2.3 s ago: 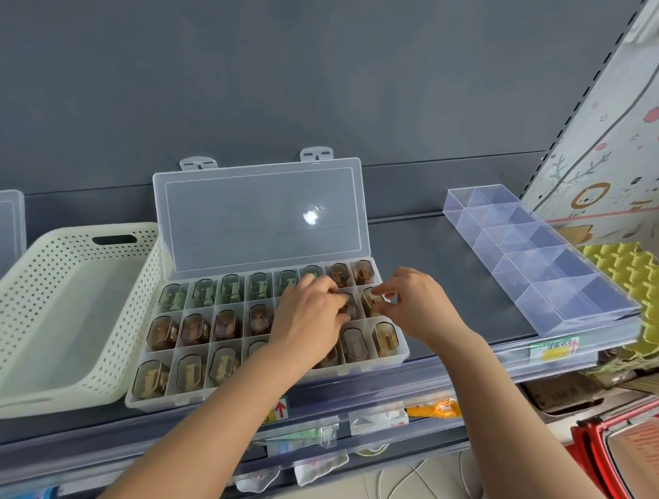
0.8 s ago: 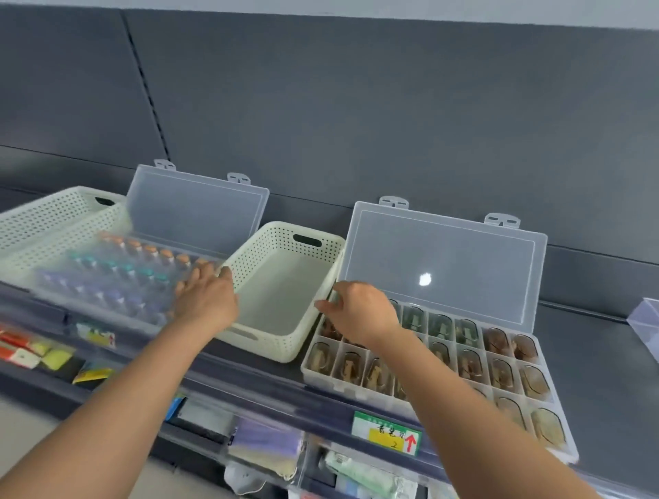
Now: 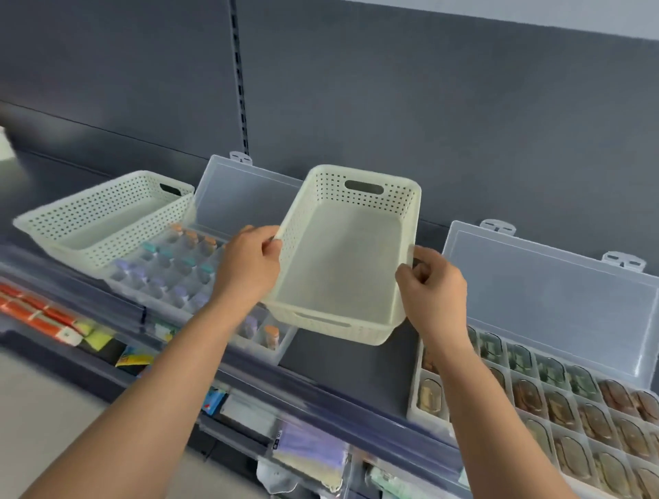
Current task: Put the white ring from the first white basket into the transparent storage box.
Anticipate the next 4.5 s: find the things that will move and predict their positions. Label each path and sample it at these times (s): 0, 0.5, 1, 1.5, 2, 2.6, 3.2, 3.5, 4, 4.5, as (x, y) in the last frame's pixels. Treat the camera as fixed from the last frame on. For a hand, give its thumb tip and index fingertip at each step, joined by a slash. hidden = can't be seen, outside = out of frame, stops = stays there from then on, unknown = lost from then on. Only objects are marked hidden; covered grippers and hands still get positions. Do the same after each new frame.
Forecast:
white perforated basket: (345, 255) (192, 230) (87, 200) (122, 200) (133, 219) (145, 221) stops
left hand: (272, 236)/(281, 226) (92, 216)/(113, 207) outside/(7, 164) (29, 169)/(33, 166) (38, 184)/(29, 195) outside/(7, 178) outside outside outside outside
right hand: (410, 270)/(400, 247) (241, 229)/(240, 209) (105, 190)/(88, 182) (120, 188)/(135, 180) (110, 219)/(113, 216) (59, 179)/(82, 169) outside outside outside outside

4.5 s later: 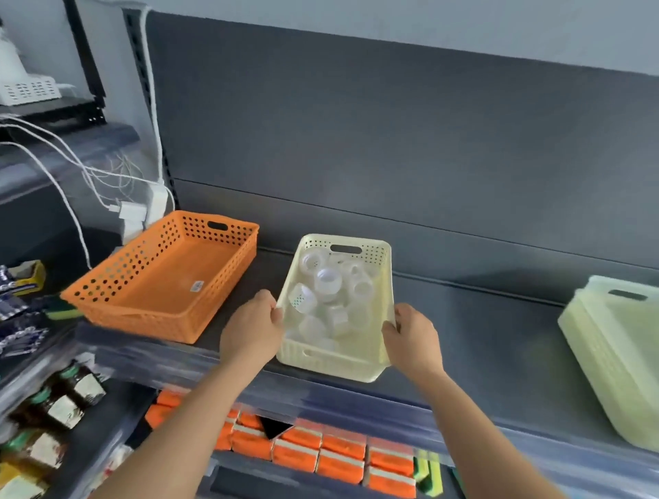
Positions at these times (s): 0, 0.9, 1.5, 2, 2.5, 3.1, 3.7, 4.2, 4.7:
cream perforated basket: (336, 306) outside outside outside outside outside outside outside outside
left hand: (276, 302)/(272, 310) outside outside outside outside outside outside outside outside
right hand: (396, 328)/(395, 332) outside outside outside outside outside outside outside outside

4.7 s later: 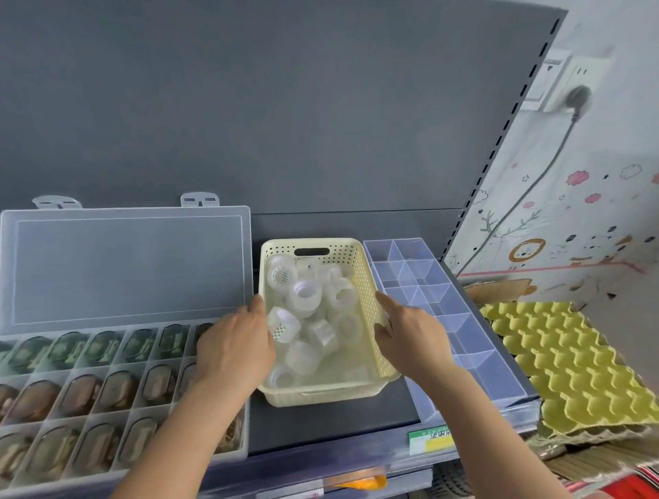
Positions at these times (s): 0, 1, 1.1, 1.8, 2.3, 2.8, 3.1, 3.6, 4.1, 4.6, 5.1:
white tape ring: hidden (354, 268) (372, 257) (395, 243) (391, 259) (388, 265) stops
white tape ring: hidden (384, 273) (400, 264) (417, 243) (414, 263) stops
white tape ring: hidden hidden hidden hidden hidden hidden (308, 297) (306, 294) (365, 235) (391, 249) (391, 252)
white tape ring: hidden hidden hidden hidden hidden hidden (340, 294) (335, 289) (384, 232) (414, 248) (413, 252)
left hand: (262, 318)/(258, 284) (353, 279)/(350, 257) (369, 267)/(368, 251) (383, 246)/(377, 251) (376, 256)/(375, 257) (347, 242)/(352, 252) (312, 285)/(313, 273) (307, 287)/(306, 290) (356, 236)/(357, 240) (381, 245)/(379, 250) (367, 249)/(371, 260)
right hand: (380, 319)/(376, 291) (377, 281)/(384, 275) (397, 270)/(399, 267) (418, 246)/(414, 242) (421, 251)/(415, 260) (385, 249)/(384, 255) (340, 290)/(327, 280) (333, 302)/(337, 293) (395, 235)/(388, 235) (419, 242)/(414, 246) (413, 244)/(424, 256)

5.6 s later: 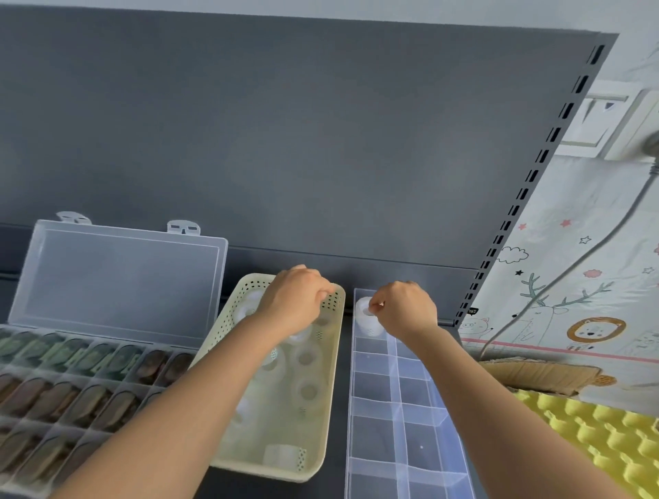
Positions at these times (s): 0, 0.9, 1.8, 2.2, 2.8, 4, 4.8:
white tape ring: hidden (269, 316) (328, 309) (377, 331) (372, 350) (367, 356) (367, 356)
white tape ring: hidden (293, 330) (352, 291) (409, 337) (409, 357) stops
white tape ring: hidden hidden hidden hidden hidden (257, 317) (372, 315)
white tape ring: hidden hidden hidden hidden hidden (284, 325) (394, 324)
left hand: (317, 287)/(328, 295) (277, 311)/(279, 313) (323, 306)/(324, 313) (369, 326)/(370, 332) (365, 333)/(372, 339) (259, 325)/(255, 295) (362, 311)/(360, 310)
right hand: (377, 302)/(375, 307) (291, 327)/(301, 325) (357, 290)/(361, 286) (414, 330)/(413, 327) (413, 343)/(418, 349) (271, 332)/(293, 326) (397, 318)/(395, 313)

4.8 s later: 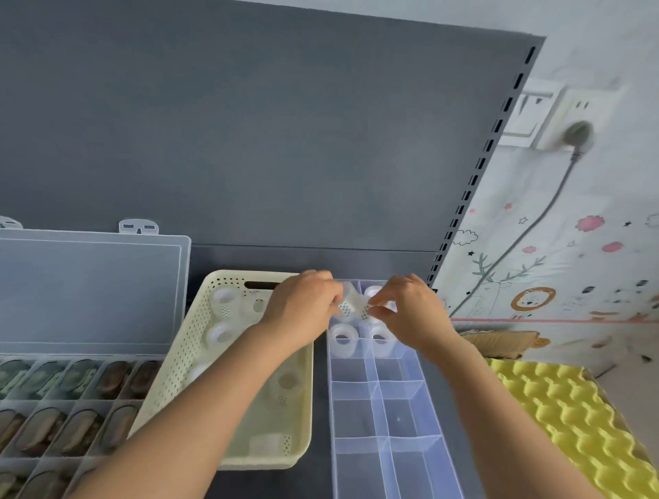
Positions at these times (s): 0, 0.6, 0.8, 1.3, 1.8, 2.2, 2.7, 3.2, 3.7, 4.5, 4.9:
white tape ring: (348, 301) (350, 326) stops
white tape ring: (369, 309) (378, 323) (378, 323) (384, 329) stops
white tape ring: hidden hidden hidden (217, 418) (217, 418) (241, 419) (349, 345) (357, 378) stops
white tape ring: hidden hidden hidden (289, 383) (284, 390) (275, 339) (377, 331) (391, 375) (389, 380) stops
white tape ring: hidden hidden hidden hidden hidden hidden hidden (212, 378) (212, 376) (212, 373) (313, 317)
white tape ring: hidden hidden hidden hidden hidden hidden hidden (251, 354) (249, 356) (245, 358) (337, 323)
left hand: (337, 299)/(335, 298) (332, 320)/(337, 322) (331, 320)/(337, 327) (247, 351)/(250, 353) (227, 387)/(231, 383) (245, 428)/(243, 411) (339, 337)/(338, 343) (346, 360)/(347, 366) (318, 324)/(324, 333) (219, 360)/(196, 379) (307, 318)/(304, 328)
right hand: (370, 303)/(368, 299) (385, 326)/(382, 329) (390, 319)/(399, 335) (283, 362)/(293, 355) (275, 375)/(284, 366) (277, 347)/(284, 338) (375, 338)/(383, 334) (399, 358)/(395, 358) (358, 333)/(366, 343) (249, 356)/(250, 346) (346, 331)/(343, 326)

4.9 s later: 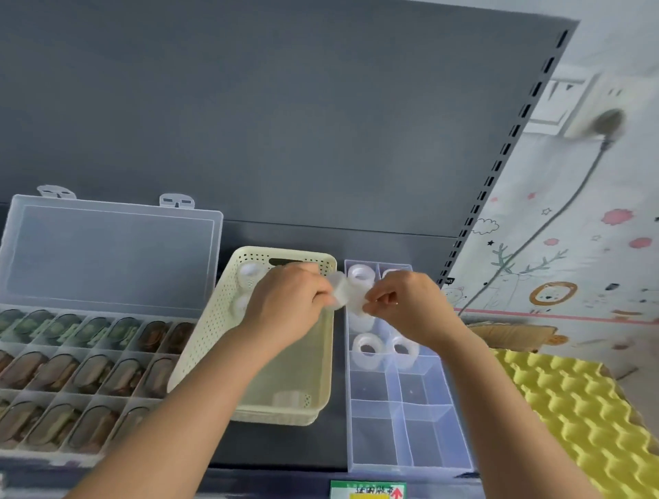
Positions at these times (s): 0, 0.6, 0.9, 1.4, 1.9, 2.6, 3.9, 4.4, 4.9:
white tape ring: (336, 289) (379, 337) (378, 336) (373, 338) stops
white tape ring: (357, 296) (402, 339) (402, 338) (411, 340) (411, 340) (411, 340) (411, 340) (411, 340) hidden
white tape ring: (214, 385) (214, 385) (214, 385) (214, 385) (222, 382) (376, 361) (369, 389) stops
white tape ring: (294, 400) (294, 400) (294, 400) (296, 384) (299, 369) (410, 354) hidden hidden (414, 389)
white tape ring: (248, 306) (248, 306) (248, 306) (248, 306) (248, 306) (248, 306) hidden (243, 308) (340, 316)
white tape ring: hidden (308, 317) (308, 317) (308, 317) (308, 317) (308, 317) (308, 317) (304, 317) (367, 323)
left hand: (330, 289)/(327, 299) (361, 332)/(357, 340) (359, 325)/(355, 335) (234, 387)/(245, 363) (226, 363)/(235, 362) (370, 358)/(377, 356) (263, 305)/(266, 309) (245, 316)/(247, 322) (341, 310)/(324, 327)
right hand: (366, 305)/(363, 300) (411, 343)/(408, 342) (409, 342)/(407, 342) (286, 394)/(293, 377) (281, 371)/(281, 360) (411, 362)/(415, 359) (319, 326)/(319, 319) (307, 313)/(308, 313) (375, 329)/(378, 320)

